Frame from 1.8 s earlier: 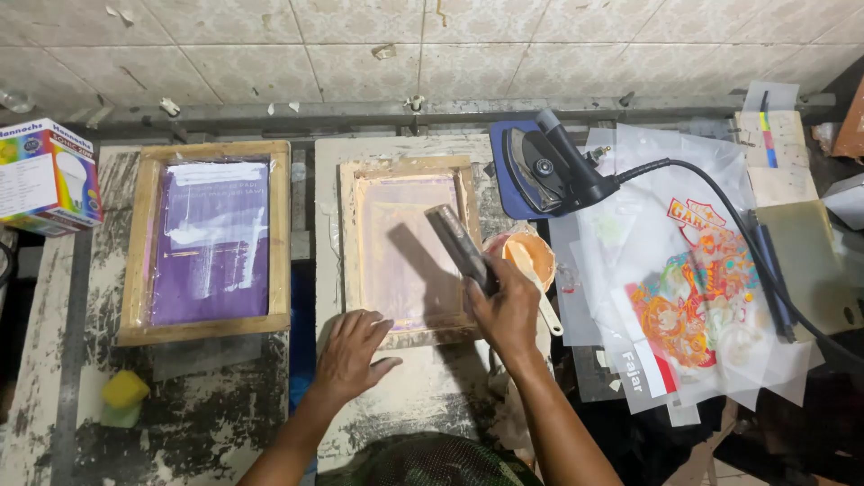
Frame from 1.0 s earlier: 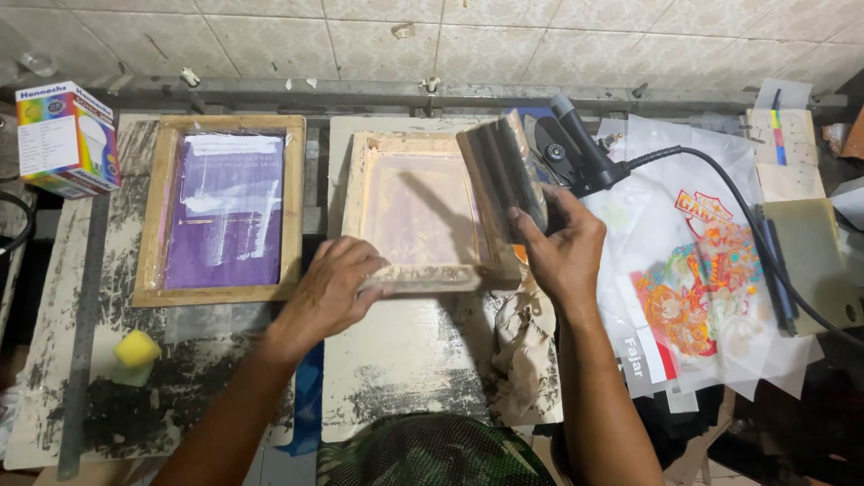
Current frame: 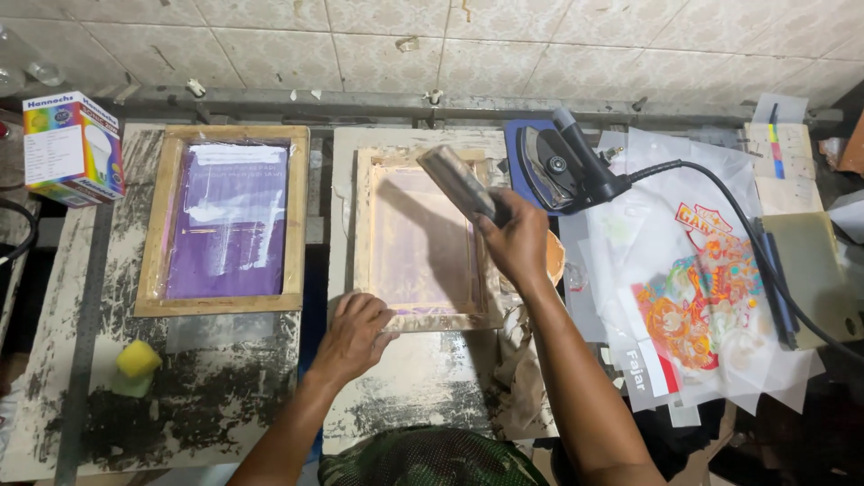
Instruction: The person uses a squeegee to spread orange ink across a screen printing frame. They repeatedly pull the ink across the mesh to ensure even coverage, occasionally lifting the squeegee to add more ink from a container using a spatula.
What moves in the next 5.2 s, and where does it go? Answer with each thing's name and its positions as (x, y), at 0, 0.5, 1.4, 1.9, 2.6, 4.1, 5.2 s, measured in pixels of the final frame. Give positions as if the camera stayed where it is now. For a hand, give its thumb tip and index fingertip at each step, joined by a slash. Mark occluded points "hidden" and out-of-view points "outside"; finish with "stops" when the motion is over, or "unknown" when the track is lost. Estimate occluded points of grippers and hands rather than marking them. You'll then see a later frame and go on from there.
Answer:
metal-handled squeegee: (460, 186) (417, 212) (416, 201) (423, 228) (416, 200) (422, 254) (419, 258)
left hand: (395, 335)/(392, 320) (387, 296)/(379, 277) (388, 273)/(384, 263) (379, 270)/(378, 255) stops
right hand: (476, 219)/(484, 196) (441, 219)/(436, 217) (435, 208)/(436, 213) (448, 235)/(443, 236) (435, 204)/(441, 210) (449, 265)/(452, 262) (438, 274)/(444, 271)

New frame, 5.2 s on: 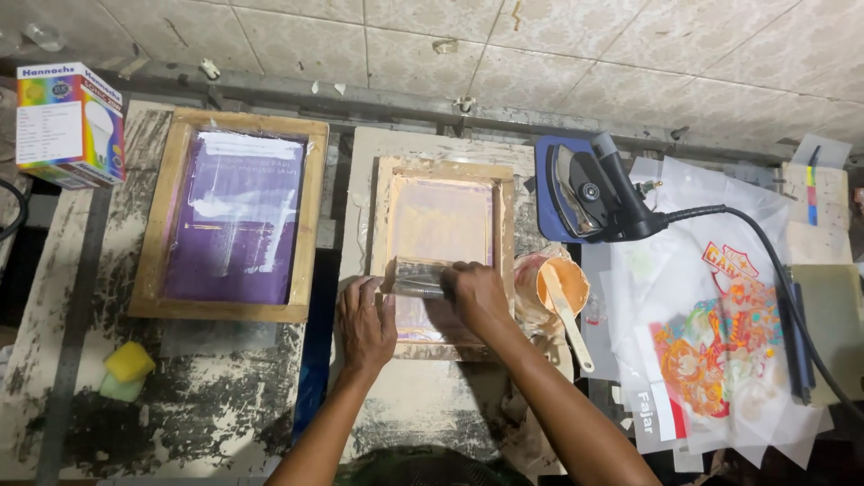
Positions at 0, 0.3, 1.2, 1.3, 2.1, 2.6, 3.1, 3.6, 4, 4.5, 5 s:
metal-handled squeegee: (427, 278) (431, 224) (433, 271) (433, 240) (430, 259) (435, 245) (428, 233) (433, 231) (437, 212) (433, 270) (435, 249)
right hand: (446, 298)/(453, 295) (450, 235)/(450, 236) (461, 277)/(462, 277) (455, 250)/(456, 253) (453, 267)/(455, 270) (445, 261)/(444, 260) (455, 245)/(456, 241) (452, 240)/(452, 244) (460, 222)/(459, 224) (463, 285)/(465, 280) (458, 263)/(461, 261)

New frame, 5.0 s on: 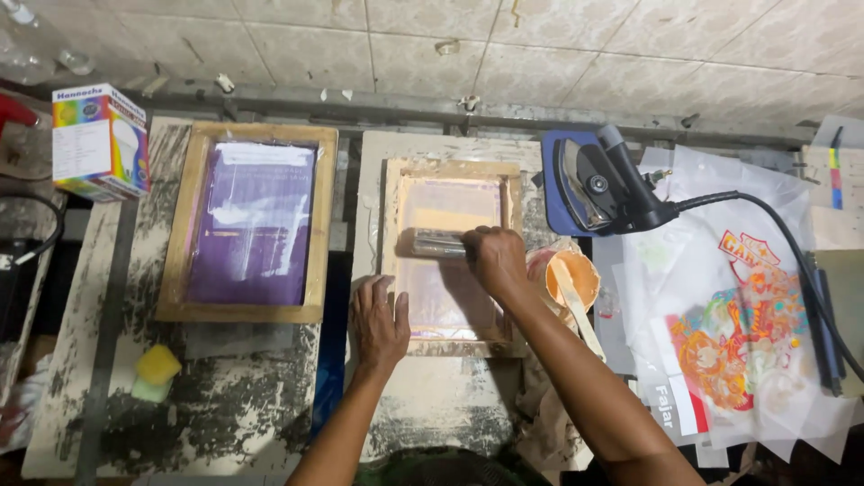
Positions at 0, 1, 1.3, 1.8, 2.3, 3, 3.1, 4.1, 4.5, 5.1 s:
metal-handled squeegee: (445, 246) (446, 228) (443, 259) (444, 253) (442, 237) (440, 229) (443, 262) (450, 220) (446, 254) (449, 204)
right hand: (468, 258)/(471, 257) (467, 239)/(465, 237) (466, 265)/(468, 271) (462, 268)/(468, 263) (455, 248)/(452, 247) (467, 243)/(467, 240) (464, 275)/(467, 269) (477, 229)/(473, 225) (474, 262)/(478, 261) (471, 212)/(469, 213)

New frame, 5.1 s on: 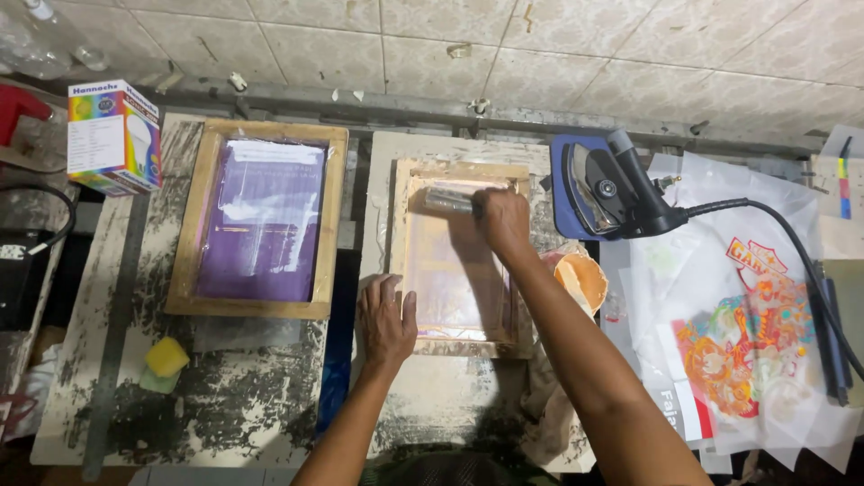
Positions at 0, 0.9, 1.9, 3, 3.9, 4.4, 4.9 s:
metal-handled squeegee: (456, 203) (494, 245) (618, 233) (491, 237) (411, 276) (430, 275) (439, 273)
wooden screen frame with orange ink: (460, 258) (460, 258) (475, 243) (460, 262) stops
cream ink spatula: (575, 289) (575, 289) (575, 289) (575, 289) (579, 309) (621, 309) (582, 300)
left hand: (411, 292)/(402, 280) (441, 358)/(422, 328) (426, 314)/(419, 293) (462, 348)/(460, 331) (379, 281)/(375, 272) (413, 251)/(398, 245) (414, 245)/(397, 226)
right hand: (478, 211)/(476, 212) (499, 278)/(506, 271) (627, 252)/(634, 234) (488, 261)/(508, 229) (572, 340)/(600, 316) (659, 359)/(652, 342) (639, 341)/(614, 319)

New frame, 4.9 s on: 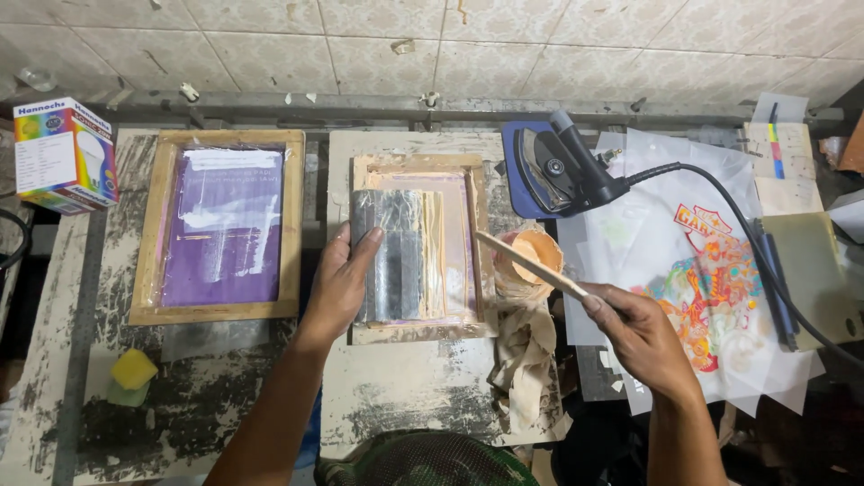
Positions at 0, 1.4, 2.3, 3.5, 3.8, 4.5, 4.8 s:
metal-handled squeegee: (398, 255) (411, 275) (408, 274) (345, 245) (341, 255) (343, 256) (347, 261)
cream ink spatula: (536, 269) (522, 237) (516, 267) (482, 265) (449, 236) (428, 266) (477, 267)
left hand: (369, 227)/(356, 216) (373, 253)/(382, 245) (365, 252)/(377, 243) (316, 220)/(323, 211) (312, 229)/(317, 221) (313, 232)/(316, 220) (321, 234)/(323, 222)
right hand: (587, 298)/(564, 281) (568, 254)/(549, 245) (556, 279)/(537, 273) (512, 295)/(507, 281) (457, 288)/(463, 252) (459, 310)/(447, 293) (517, 300)/(503, 296)

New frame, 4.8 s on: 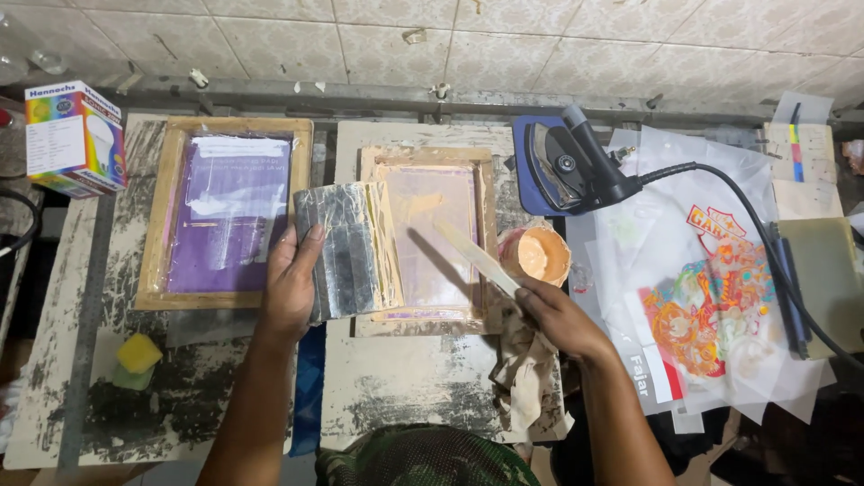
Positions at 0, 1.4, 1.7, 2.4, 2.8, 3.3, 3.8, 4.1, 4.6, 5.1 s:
metal-handled squeegee: (348, 251) (336, 249) (340, 254) (382, 267) stops
cream ink spatula: (481, 262) (420, 242) (454, 270) (486, 230) (485, 233) (491, 245) (485, 250) (479, 271) stops
left hand: (323, 224)/(325, 211) (307, 218)/(310, 206) (324, 220)/(310, 211) (349, 251)/(354, 233) (348, 251)/(352, 233) (347, 250)/(351, 232) (353, 246)/(346, 233) (354, 244)/(358, 224) (362, 242)/(367, 219) (359, 240)/(372, 219)
right hand: (520, 297)/(506, 292) (452, 297)/(434, 271) (498, 316)/(480, 288) (541, 255)/(530, 252) (542, 260)/(529, 253) (545, 271)/(533, 267) (541, 269)/(526, 266) (535, 283)/(515, 276) (533, 285)/(511, 277) (532, 291)/(511, 273)

